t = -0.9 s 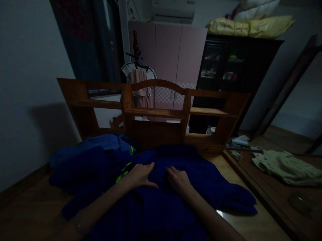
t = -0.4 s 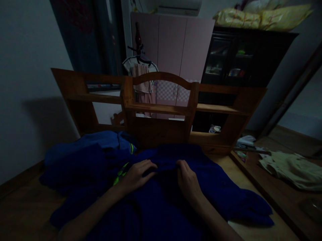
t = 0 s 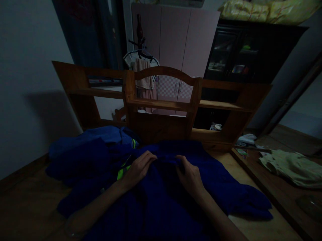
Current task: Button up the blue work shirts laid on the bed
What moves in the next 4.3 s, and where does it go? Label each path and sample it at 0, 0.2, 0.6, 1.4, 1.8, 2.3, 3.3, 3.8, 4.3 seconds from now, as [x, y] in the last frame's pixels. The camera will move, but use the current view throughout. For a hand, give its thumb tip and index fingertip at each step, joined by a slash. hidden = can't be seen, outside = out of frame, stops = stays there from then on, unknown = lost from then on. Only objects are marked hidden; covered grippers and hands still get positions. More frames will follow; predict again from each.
left hand: [153, 161]/[158, 161] [152, 165]/[157, 160] [154, 167]/[160, 163] [155, 166]/[159, 162] [157, 170]/[163, 169] [158, 173]/[165, 169] [149, 164]/[153, 162] [149, 171]/[149, 169] [173, 181]/[181, 177]
right hand: [179, 166]/[176, 158] [174, 171]/[169, 162] [175, 167]/[172, 165] [177, 166]/[174, 168] [178, 166]/[176, 167] [177, 166]/[176, 168] [173, 172]/[170, 165] [199, 186]/[193, 179] [206, 192]/[208, 193]

